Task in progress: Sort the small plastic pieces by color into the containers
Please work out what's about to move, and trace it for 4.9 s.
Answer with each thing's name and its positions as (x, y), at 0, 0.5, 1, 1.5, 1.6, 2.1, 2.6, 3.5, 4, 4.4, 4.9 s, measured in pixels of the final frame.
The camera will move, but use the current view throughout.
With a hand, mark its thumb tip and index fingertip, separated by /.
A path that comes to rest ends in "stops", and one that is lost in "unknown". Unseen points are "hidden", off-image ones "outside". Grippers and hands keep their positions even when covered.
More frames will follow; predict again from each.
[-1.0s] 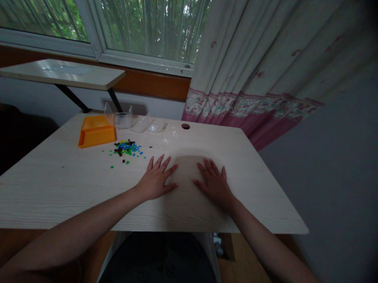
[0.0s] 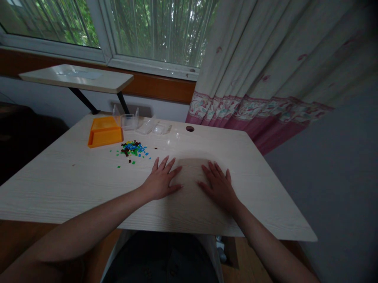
pile of small colored plastic pieces: (133, 149) (133, 149) (135, 149) (136, 150) (138, 152) (149, 156) (169, 167) (171, 167) (172, 167) (176, 169) (178, 171)
left hand: (181, 187)/(181, 168) (160, 171)/(164, 158) (128, 155)/(132, 143) (141, 154)/(142, 142) (143, 157)/(145, 143) (156, 162)/(161, 149) (174, 173)/(182, 163) (138, 166)/(144, 155) (168, 174)/(173, 158) (181, 180)/(187, 162) (183, 179)/(190, 172)
right hand: (200, 182)/(203, 166) (206, 169)/(204, 165) (195, 159)/(192, 161) (197, 159)/(194, 160) (197, 159)/(194, 160) (196, 160)/(193, 162) stops

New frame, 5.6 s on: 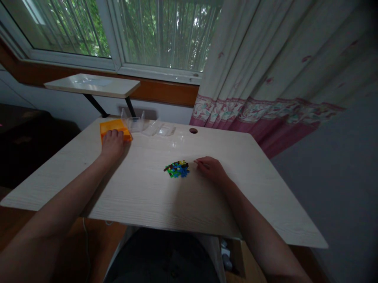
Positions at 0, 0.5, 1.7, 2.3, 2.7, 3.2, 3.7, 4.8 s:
orange hinged plastic box: (115, 130) (112, 133) (192, 140) (189, 142) stops
left hand: (129, 140)/(125, 136) (120, 144)/(120, 142) (191, 155)/(191, 155) (176, 152)/(181, 148) (176, 154)/(181, 149) stops
right hand: (198, 163)/(194, 165) (198, 163)/(194, 164) (207, 153)/(203, 155) (203, 157)/(202, 152) (203, 157)/(202, 152) (203, 156)/(202, 151) (204, 157)/(203, 150) (201, 160)/(198, 158)

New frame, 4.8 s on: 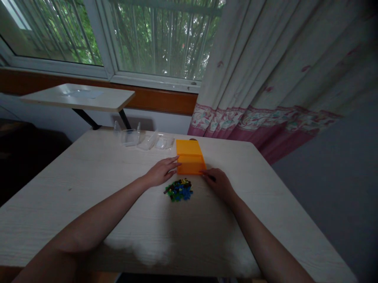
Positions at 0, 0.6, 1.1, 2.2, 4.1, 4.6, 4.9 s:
large clear plastic box: (130, 138) (130, 138) (130, 138) (130, 138) hidden hidden (116, 141)
right hand: (203, 175)/(200, 173) (204, 176)/(200, 173) (201, 177)/(196, 173) (195, 178)/(191, 177) stops

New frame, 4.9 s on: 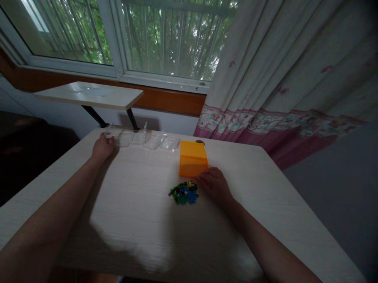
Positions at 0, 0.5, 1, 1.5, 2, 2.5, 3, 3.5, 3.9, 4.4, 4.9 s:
large clear plastic box: (122, 139) (124, 138) (126, 139) (127, 145) stops
medium clear plastic box: (168, 143) (168, 143) (168, 143) (168, 143) (164, 143) (162, 142) (164, 148) (166, 147) (164, 151) stops
small clear plastic box: (170, 144) (170, 144) (170, 144) (170, 144) (170, 144) (170, 144) (173, 149) (175, 149) (173, 151) stops
left hand: (113, 138)/(107, 134) (139, 145)/(139, 136) (138, 151)/(140, 144) (140, 161)/(143, 150) (164, 160)/(170, 149) (169, 157)/(170, 148) (169, 166)/(174, 157) (169, 164)/(175, 154) (165, 156)/(168, 146) (172, 176)/(177, 169) (174, 201)/(166, 192)
right hand: (200, 179)/(198, 178) (200, 178)/(198, 178) (200, 179)/(198, 178) (200, 179)/(197, 178) (200, 178)/(197, 178) (199, 178)/(197, 178) (200, 179)/(197, 178) (198, 181)/(196, 181) (198, 180)/(196, 180) (201, 182)/(198, 181) (192, 199)/(190, 192)

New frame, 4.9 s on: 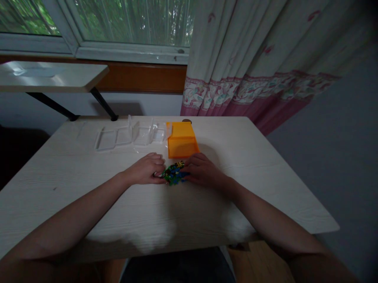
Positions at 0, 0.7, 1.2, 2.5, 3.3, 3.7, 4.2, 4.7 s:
small blue plastic piece: hidden hidden hidden hidden hidden (179, 166) (187, 156) (188, 152)
left hand: (167, 182)/(157, 176) (169, 175)/(162, 173) (169, 172)/(164, 171) (175, 176)/(174, 172) (174, 171)/(173, 172) (174, 171)/(175, 172) (173, 169)/(175, 168) (174, 172)/(175, 169)
right hand: (184, 177)/(181, 171) (184, 173)/(181, 172) (195, 152)/(193, 151) (184, 169)/(180, 166) (179, 174)/(177, 171) (179, 174)/(178, 172) (187, 156)/(188, 155) (192, 150)/(190, 148)

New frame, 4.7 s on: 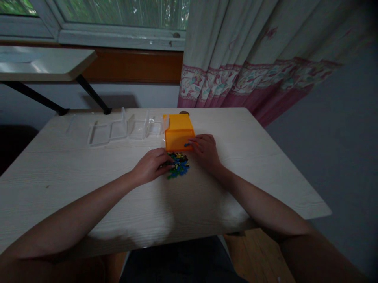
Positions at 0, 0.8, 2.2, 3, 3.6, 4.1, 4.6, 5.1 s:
small blue plastic piece: hidden hidden hidden hidden (174, 156) (173, 156) (174, 157) (183, 147)
left hand: (172, 166)/(173, 163) (168, 156)/(168, 159) (176, 171)/(179, 162) (175, 168)/(175, 166) (171, 158)/(171, 158) stops
right hand: (190, 143)/(188, 141) (182, 154)/(178, 151) (188, 143)/(186, 138) (188, 144)/(185, 141) (175, 164)/(174, 158) (177, 162)/(174, 158) (177, 162)/(175, 159) (184, 148)/(182, 148)

